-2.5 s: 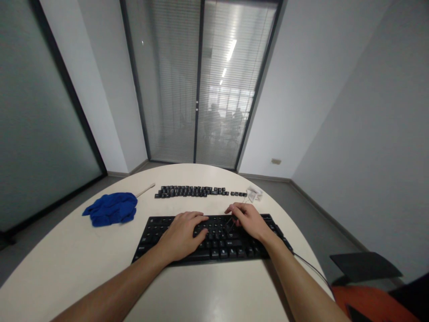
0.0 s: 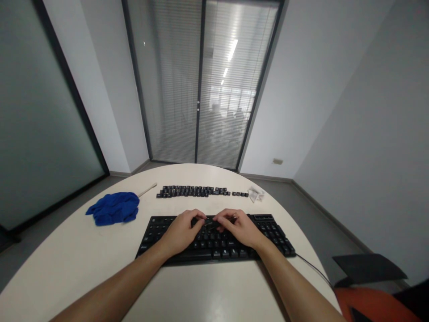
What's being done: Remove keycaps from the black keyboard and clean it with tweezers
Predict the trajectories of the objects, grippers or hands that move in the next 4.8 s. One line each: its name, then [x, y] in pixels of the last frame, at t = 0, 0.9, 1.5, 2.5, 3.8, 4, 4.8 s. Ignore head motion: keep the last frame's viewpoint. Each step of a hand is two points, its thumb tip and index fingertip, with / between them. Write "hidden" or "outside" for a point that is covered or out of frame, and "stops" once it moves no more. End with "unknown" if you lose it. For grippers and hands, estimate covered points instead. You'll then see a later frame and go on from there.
black keycap puller with metal tweezer ends: [226, 221] [222, 225] [222, 220] hidden [243, 200] [247, 216] [246, 217]
black keycap: [209, 219] [206, 221] [208, 218] [210, 194] stops
right hand: [218, 218]/[214, 223] [211, 228]/[207, 224] [214, 220]/[210, 217] [213, 197]/[214, 198] [247, 184]/[238, 198] [255, 194]/[246, 211] [250, 195]/[239, 210]

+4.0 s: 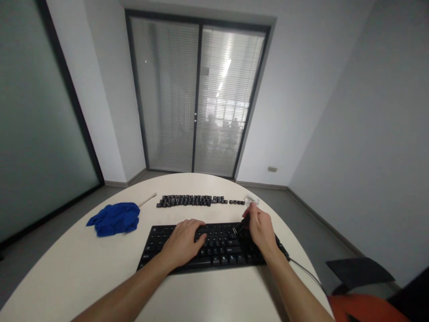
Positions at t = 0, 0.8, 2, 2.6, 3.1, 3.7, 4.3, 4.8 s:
black keycap puller with metal tweezer ends: [244, 223] [243, 224] [232, 218] [237, 221] stops
right hand: [250, 202]/[243, 218] [245, 203]/[236, 218] [230, 210]/[227, 222] [241, 205]/[239, 206] [245, 206]/[239, 215] [240, 208]/[236, 217] [244, 206]/[239, 214] [239, 209]/[236, 217]

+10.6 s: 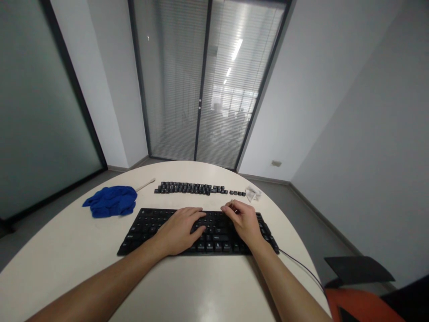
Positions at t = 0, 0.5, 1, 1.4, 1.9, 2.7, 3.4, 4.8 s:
black keycap puller with metal tweezer ends: [234, 208] [233, 217] [227, 211] [229, 212] [230, 211] [229, 211] [232, 211] [226, 213]
right hand: [222, 206]/[225, 214] [225, 225]/[223, 218] [220, 219]/[223, 217] [222, 218]/[223, 213] [225, 214]/[223, 213] [225, 210]/[224, 217] [226, 208]/[226, 214] [215, 215]/[217, 217]

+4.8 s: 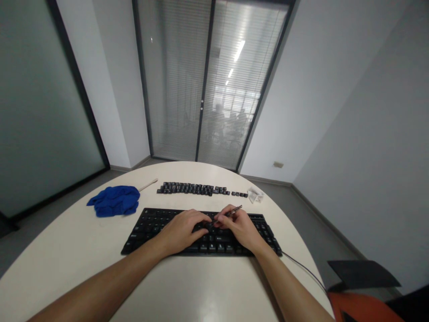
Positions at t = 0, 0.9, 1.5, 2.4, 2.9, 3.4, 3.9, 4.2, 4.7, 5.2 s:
black keycap puller with metal tweezer ends: [229, 214] [226, 214] [225, 215] [230, 213] [230, 224] [226, 234] [227, 231] [228, 229] [232, 215] [224, 200]
black keycap: [211, 226] [210, 230] [211, 230] [211, 235] [211, 233] [210, 233] [211, 231] [214, 229] [219, 214] [217, 205]
left hand: [207, 231]/[211, 224] [208, 232]/[208, 229] [207, 234]/[211, 220] [208, 243]/[212, 234] [205, 238]/[211, 232] [203, 231]/[208, 229] stops
right hand: [218, 216]/[220, 218] [222, 214]/[223, 216] [220, 214]/[226, 218] [224, 209]/[221, 216] [219, 225]/[226, 230] [216, 245]/[215, 235] [220, 237]/[211, 226] [224, 232]/[212, 225] [226, 217]/[220, 212] [226, 203]/[223, 199]

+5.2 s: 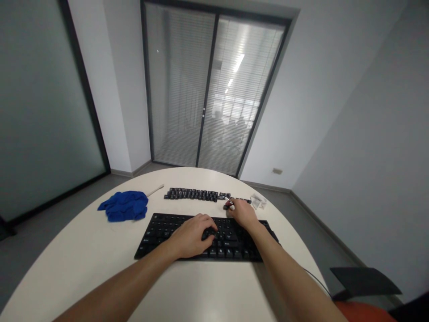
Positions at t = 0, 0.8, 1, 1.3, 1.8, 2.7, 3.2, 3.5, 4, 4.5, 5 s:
black keycap puller with metal tweezer ends: [229, 206] [223, 198] [223, 198] [222, 198] [243, 196] [242, 212] [242, 211] stops
black keycap: [224, 211] [220, 201] stops
left hand: [212, 236]/[217, 232] [211, 236]/[217, 231] [211, 236]/[217, 231] [211, 236]/[217, 231] [210, 236]/[217, 232] [203, 231]/[205, 231] [207, 227]/[207, 231] stops
right hand: [231, 209]/[228, 205] [225, 202]/[223, 198] [225, 202]/[222, 199] [224, 202]/[222, 199] [243, 185]/[236, 195] [236, 206]/[235, 218] [234, 206]/[236, 221] [237, 206]/[237, 220] [239, 203]/[240, 218] [235, 205]/[241, 222] [236, 206]/[238, 220]

